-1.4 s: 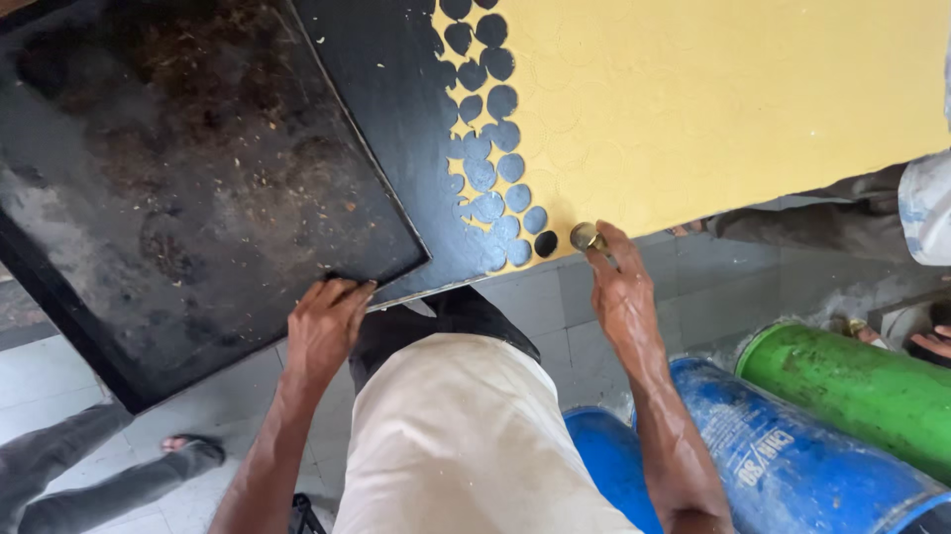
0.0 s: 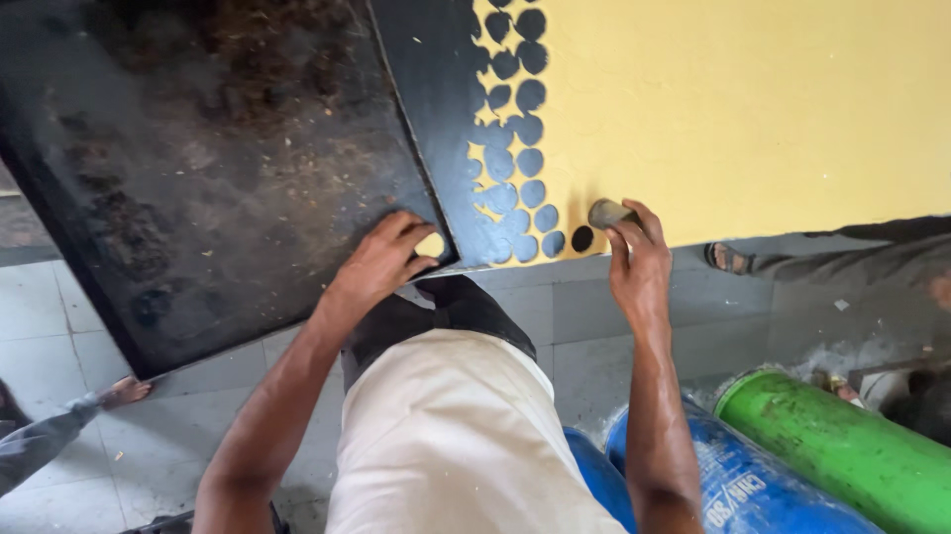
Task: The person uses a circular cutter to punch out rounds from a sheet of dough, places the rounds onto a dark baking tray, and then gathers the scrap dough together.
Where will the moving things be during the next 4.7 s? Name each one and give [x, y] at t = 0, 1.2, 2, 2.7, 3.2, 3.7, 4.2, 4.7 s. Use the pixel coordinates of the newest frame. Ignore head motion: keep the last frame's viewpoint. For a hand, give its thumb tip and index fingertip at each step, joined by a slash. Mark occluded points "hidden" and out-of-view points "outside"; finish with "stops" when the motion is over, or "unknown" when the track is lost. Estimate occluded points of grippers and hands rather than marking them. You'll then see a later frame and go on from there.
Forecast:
metal circular cutter: [608, 215] [577, 176] [593, 193] [613, 154] [584, 168] [436, 117] [609, 140] [559, 123]
yellow dough round: [429, 245] [452, 255] stops
yellow dough round: hidden hidden hidden hidden hidden [411, 133] [415, 134] [427, 144]
left hand: [434, 265]/[434, 229] [437, 236]/[450, 197] [399, 211]/[399, 181] [425, 198]/[427, 159] [423, 198]/[418, 152] [398, 140]/[407, 100] [423, 156]/[415, 116] [376, 148]/[369, 111]
right hand: [613, 231]/[611, 223] [585, 183]/[591, 183] [587, 192]/[603, 179] [615, 169]/[612, 163] [589, 172]/[588, 165] [425, 132]/[445, 124] [617, 160]/[608, 147] [548, 135]/[582, 117]

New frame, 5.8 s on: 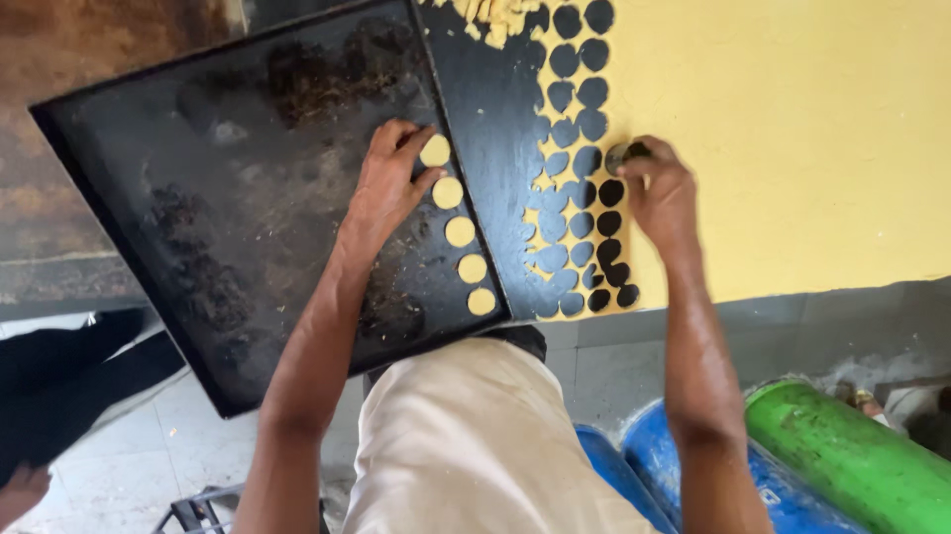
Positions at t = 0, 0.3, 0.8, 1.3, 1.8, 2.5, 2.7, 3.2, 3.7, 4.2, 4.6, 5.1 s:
metal circular cutter: [626, 157] [518, 142] [570, 156] [626, 139] [373, 59] [621, 119] [638, 112] [447, 125] [605, 74] [423, 83] [451, 100] [627, 48]
yellow dough round: [434, 150] [417, 177] stops
yellow dough round: hidden hidden hidden hidden [362, 79] [375, 63] [363, 67] stops
yellow dough round: hidden hidden hidden hidden hidden hidden hidden hidden hidden hidden [306, 81] [328, 84]
left hand: [439, 176]/[431, 128] [402, 141]/[403, 106] [421, 140]/[407, 97] [425, 140]/[402, 91] [352, 105]/[345, 61] [385, 90]/[359, 49] [361, 110]/[341, 78] [318, 117]/[309, 86] [338, 130]/[333, 101] [282, 130]/[271, 94] [337, 119]/[293, 74] [351, 98]/[312, 65]
right hand: [622, 162]/[622, 154] [508, 166]/[533, 145] [583, 173]/[581, 168] [623, 145]/[624, 137] [366, 70]/[386, 53] [640, 139]/[621, 132] [632, 111]/[644, 97] [460, 141]/[464, 132] [615, 84]/[605, 78] [410, 108]/[439, 83] [464, 110]/[477, 104] [645, 57]/[631, 57]

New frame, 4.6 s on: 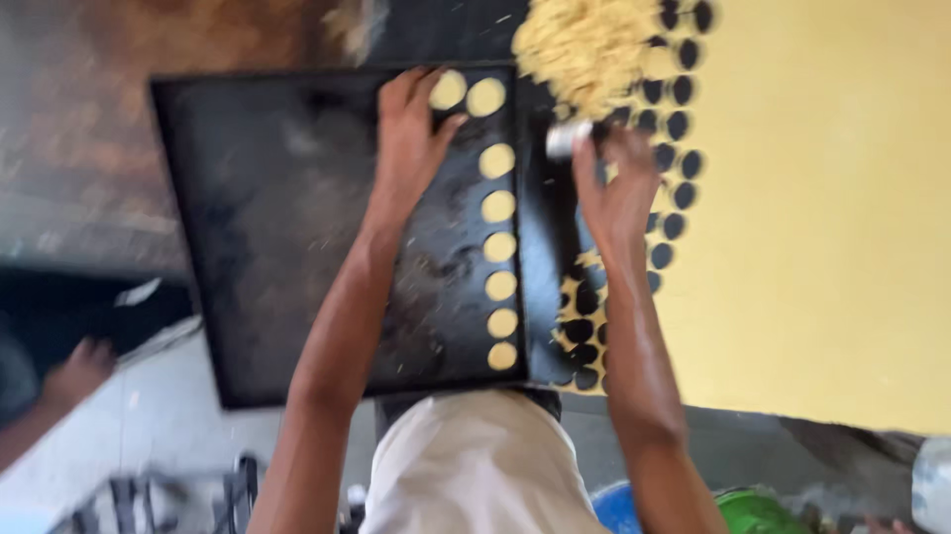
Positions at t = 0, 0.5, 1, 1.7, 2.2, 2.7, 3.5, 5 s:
metal circular cutter: [571, 139] [716, 140] [560, 138] [745, 123] [705, 113] [530, 144] [721, 74] [752, 11]
yellow dough round: hidden hidden hidden [455, 149] [452, 114] stops
yellow dough round: hidden hidden hidden hidden hidden [445, 157] [458, 177] [449, 150]
left hand: [459, 128]/[441, 80] [474, 114]/[455, 78] [427, 138]/[434, 105] [469, 156]/[456, 123] [448, 168]/[446, 145] [437, 192]/[435, 152] [463, 200]/[450, 166] [450, 229]/[443, 210]
right hand: [580, 151]/[591, 149] [729, 152]/[717, 148] [543, 154]/[573, 139] [750, 140]/[741, 131] [705, 105]/[722, 105] [530, 154]/[545, 145] [724, 68]/[737, 56] [768, 2]/[776, 10]

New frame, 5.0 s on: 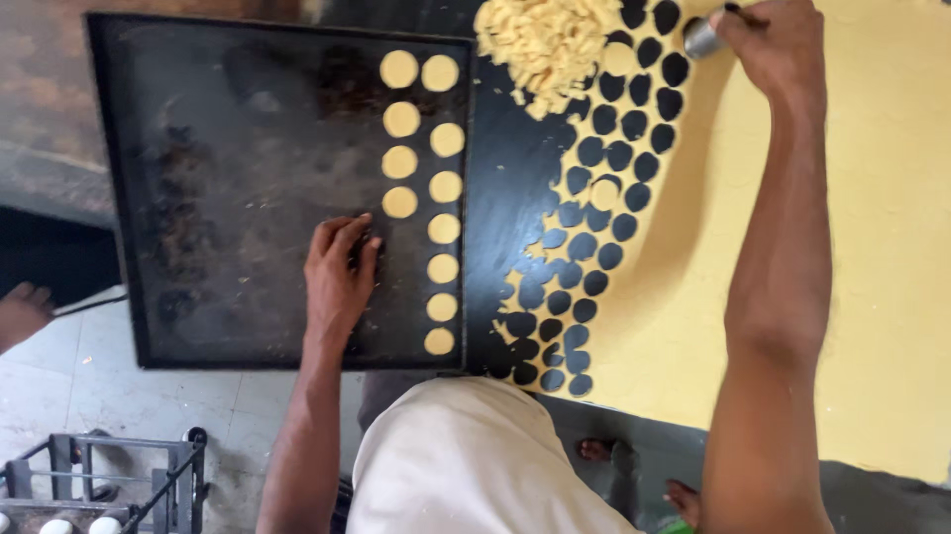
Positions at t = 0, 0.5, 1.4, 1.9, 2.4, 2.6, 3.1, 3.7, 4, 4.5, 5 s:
metal circular cutter: [707, 33] [373, 239] [396, 258] [409, 269] [512, 216] [677, 78] outside [367, 339] [504, 221] hidden hidden
yellow dough round: hidden [344, 253] [376, 257] stops
yellow dough round: hidden hidden hidden hidden [362, 298] [378, 301] [376, 286] [376, 286] [376, 286] [387, 316] [398, 305]
yellow dough round: hidden hidden hidden hidden hidden hidden hidden hidden [313, 353] [395, 353] [395, 353]
left hand: [373, 245]/[366, 224] [342, 265]/[345, 227] [376, 279]/[370, 253] [329, 297]/[336, 263] [372, 311]/[362, 275] [391, 324]/[376, 283] [367, 326]/[357, 300] [332, 338]/[349, 308] [357, 353]/[366, 314] [373, 327]/[378, 296] [333, 294]/[333, 267]
right hand: [723, 25]/[733, 33] [381, 251]/[406, 237] unknown

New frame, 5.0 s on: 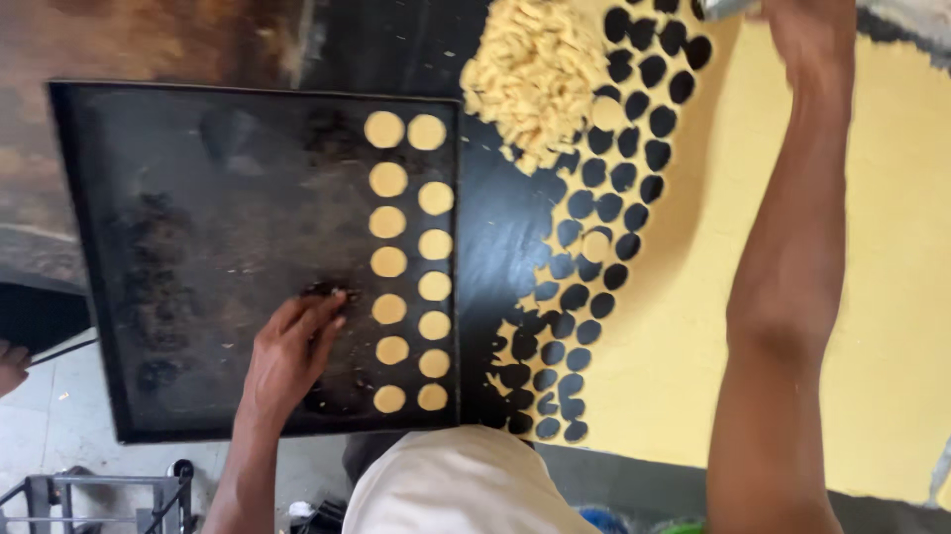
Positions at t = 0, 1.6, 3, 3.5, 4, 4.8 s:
metal circular cutter: hidden [751, 38] [622, 369] [601, 334] [461, 253] [628, 322]
left hand: [337, 311]/[337, 284] [361, 126]/[337, 91] [374, 218]/[362, 222] [447, 382]/[453, 370] [312, 234]/[316, 223] [347, 252]/[352, 238]

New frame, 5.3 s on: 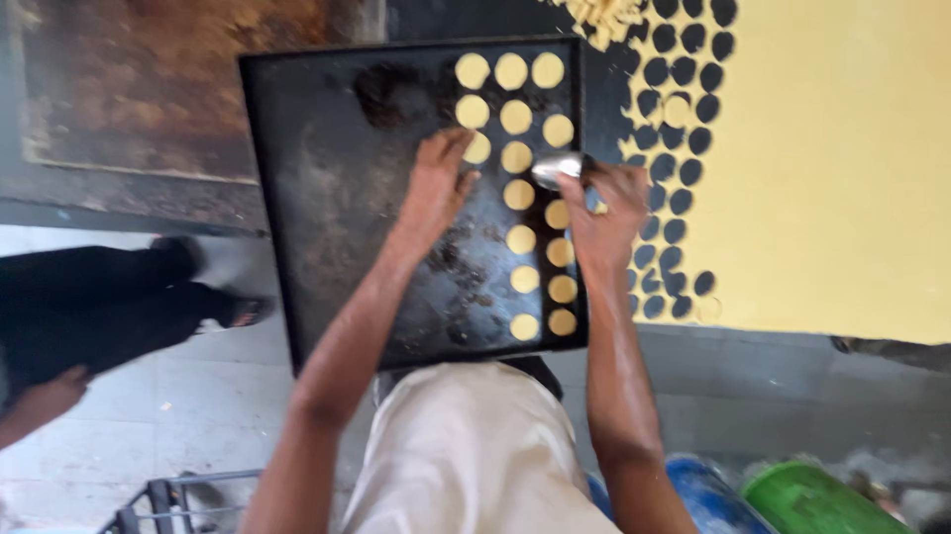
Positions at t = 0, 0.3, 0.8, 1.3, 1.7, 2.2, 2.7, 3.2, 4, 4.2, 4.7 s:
metal circular cutter: [559, 169] [703, 258] [708, 231] [511, 166] [701, 226] [695, 207] [495, 205] [692, 199] [470, 243] [567, 212] [684, 143]
yellow dough round: [475, 148] [459, 137] [447, 133] stops
yellow dough round: hidden hidden hidden [473, 178] [468, 175] [442, 173] stops
left hand: [468, 170]/[466, 129] [464, 159]/[453, 119] [443, 183]/[436, 155] [450, 190]/[464, 159] [464, 196]/[459, 160] [427, 216]/[424, 191] [438, 227]/[450, 195] [454, 237]/[447, 198] [429, 270]/[441, 235] [449, 283]/[446, 240] [442, 275]/[426, 230]
right hand: [556, 178]/[573, 174] [695, 271]/[696, 264] [707, 228]/[719, 221] [507, 168]/[524, 171] [706, 243]/[698, 231] [691, 203]/[709, 198] [495, 196]/[511, 192] [698, 218]/[690, 206] [466, 269]/[487, 253] [570, 230]/[576, 231] [691, 155]/[680, 155]

